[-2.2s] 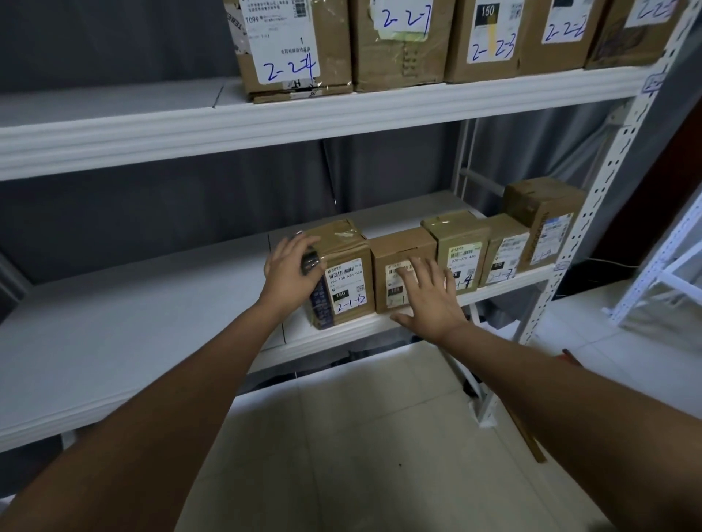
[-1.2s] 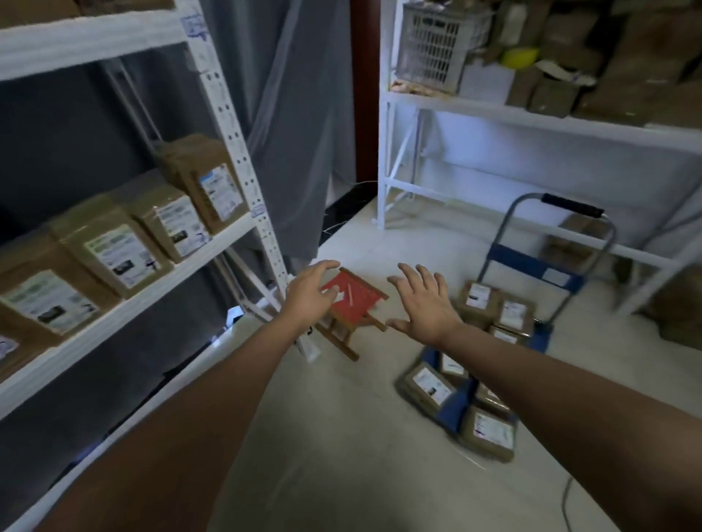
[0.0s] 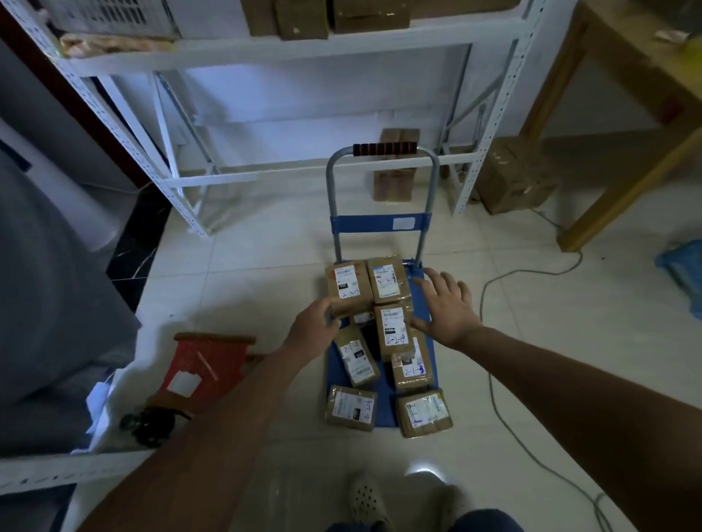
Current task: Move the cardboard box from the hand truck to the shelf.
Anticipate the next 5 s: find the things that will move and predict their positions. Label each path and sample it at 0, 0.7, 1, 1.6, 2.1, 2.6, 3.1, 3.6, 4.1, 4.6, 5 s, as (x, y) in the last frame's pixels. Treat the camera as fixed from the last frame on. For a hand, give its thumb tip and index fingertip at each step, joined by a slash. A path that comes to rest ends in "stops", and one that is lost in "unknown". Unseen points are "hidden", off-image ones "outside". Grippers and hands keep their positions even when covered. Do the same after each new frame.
cardboard box labeled 2-2-19: (394, 328) (394, 328) (394, 328) (396, 328) (400, 328) (367, 279) (310, 254) (278, 330) outside hidden hidden
left hand: (336, 319)/(339, 298) (387, 329)/(386, 318) (392, 337)/(382, 329) (394, 340)/(386, 339) (395, 341)/(387, 338) (363, 299)/(355, 294) (279, 284)/(267, 270) (192, 421)/(186, 394) outside unknown
right hand: (405, 314)/(416, 272) (419, 328)/(425, 303) (417, 337)/(423, 318) (414, 342)/(423, 326) (410, 327)/(423, 317) (375, 274)/(388, 272) (323, 244)/(333, 254) (296, 324)/(311, 306) outside/(134, 510) unknown

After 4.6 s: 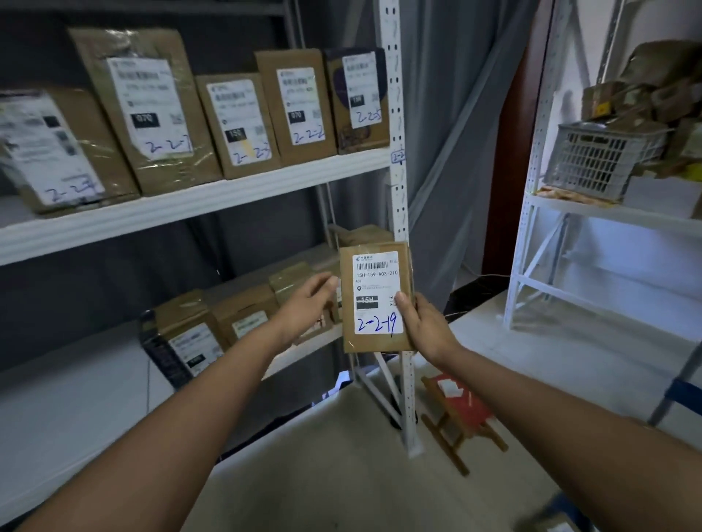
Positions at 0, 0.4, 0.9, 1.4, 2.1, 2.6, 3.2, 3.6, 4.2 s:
cardboard box labeled 2-2-19: (376, 297) (270, 256) (175, 216) (127, 201) outside outside outside outside outside
left hand: (337, 277)/(339, 274) (221, 221)/(220, 211) (112, 188)/(127, 187) (74, 164)/(77, 165) outside outside outside outside outside
right hand: (396, 291)/(396, 301) (284, 251)/(301, 251) (186, 207)/(214, 210) (157, 190)/(183, 169) outside/(17, 85) outside outside outside (69, 221)/(76, 172)

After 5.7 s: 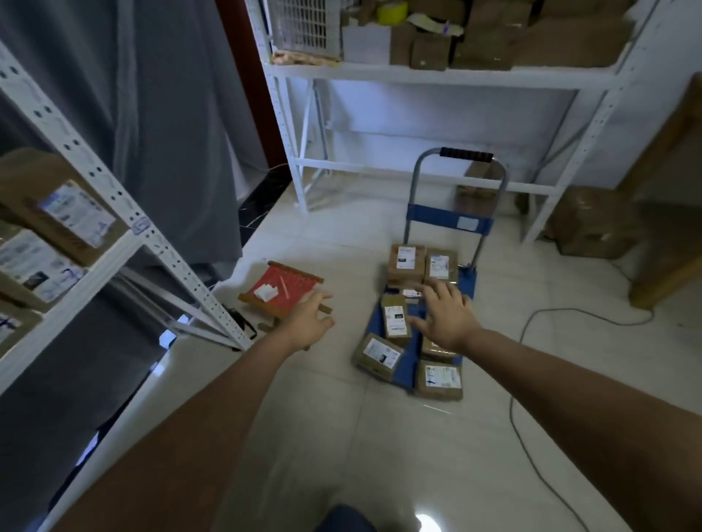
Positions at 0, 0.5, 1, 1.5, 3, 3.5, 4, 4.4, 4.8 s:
cardboard box with red print labeled 2-2-1: (406, 263) (406, 263) (406, 263) (406, 263) (408, 263) (405, 254) (389, 194) (369, 140) (360, 126)
left hand: (333, 318)/(331, 295) (390, 263)/(390, 247) (406, 239)/(407, 229) (421, 218)/(420, 217) (400, 263)/(395, 267) (393, 254)/(388, 257) (374, 194)/(368, 198) (348, 139)/(347, 142) (337, 130)/(333, 132)
right hand: (407, 314)/(417, 285) (439, 262)/(452, 243) (454, 235)/(468, 226) (453, 213)/(460, 207) (418, 269)/(425, 262) (410, 251)/(423, 254) (395, 181)/(408, 197) (375, 130)/(389, 145) (375, 111)/(388, 127)

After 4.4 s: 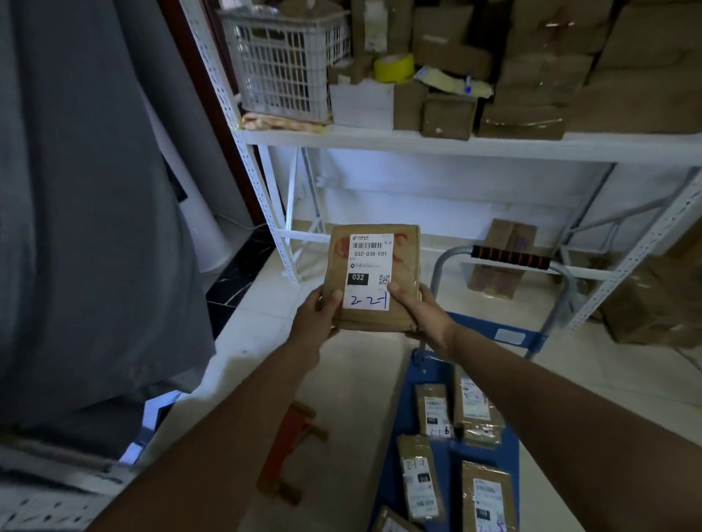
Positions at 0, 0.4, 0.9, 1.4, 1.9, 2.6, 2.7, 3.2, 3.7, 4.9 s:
cardboard box with red print labeled 2-2-1: (373, 276) (360, 287) (296, 407) outside hidden hidden hidden hidden hidden hidden
left hand: (339, 291)/(337, 287) (316, 317)/(310, 305) (209, 505)/(193, 463) outside unknown
right hand: (385, 285)/(406, 283) (393, 304)/(410, 288) (339, 473)/(364, 374) outside unknown

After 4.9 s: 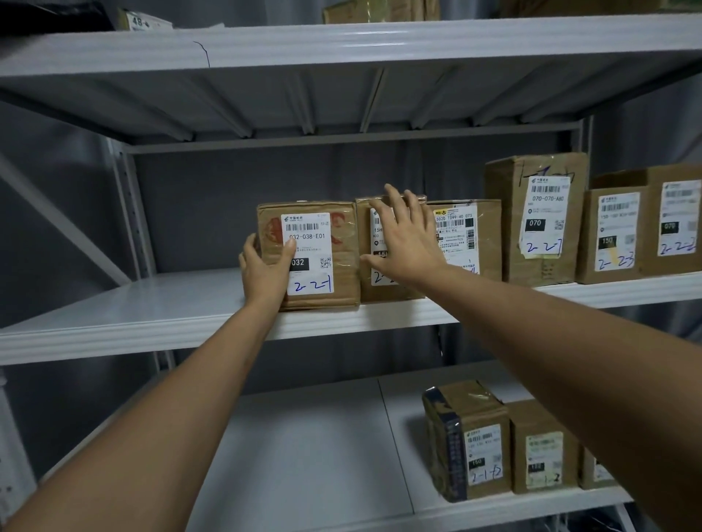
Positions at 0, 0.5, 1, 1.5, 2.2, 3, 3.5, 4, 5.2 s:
left hand: (292, 240)/(255, 233) (289, 223)/(254, 206) (411, 254)/(392, 208) (584, 456)/(563, 398) outside outside outside unknown
right hand: (360, 253)/(374, 196) (360, 261)/(375, 207) (422, 313)/(439, 260) (618, 492)/(637, 433) outside outside unknown

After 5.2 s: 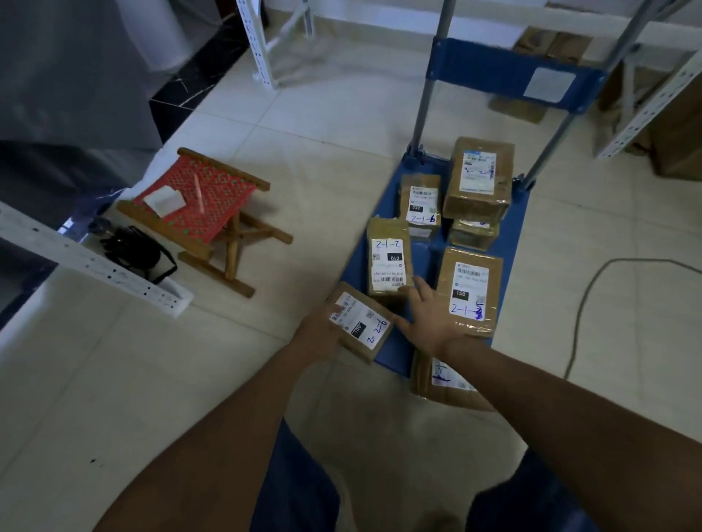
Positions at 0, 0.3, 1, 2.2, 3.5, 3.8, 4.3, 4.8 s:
cardboard box labeled 2-2-6: (359, 320) (359, 321) (352, 318) (327, 329) (150, 45) outside hidden hidden
left hand: (339, 323)/(340, 307) (353, 319)/(334, 298) (364, 334)/(320, 324) (329, 349)/(304, 323) outside unknown
right hand: (390, 313)/(401, 282) (381, 322)/(390, 294) (386, 331)/(392, 307) (335, 338)/(357, 329) outside/(261, 75) unknown

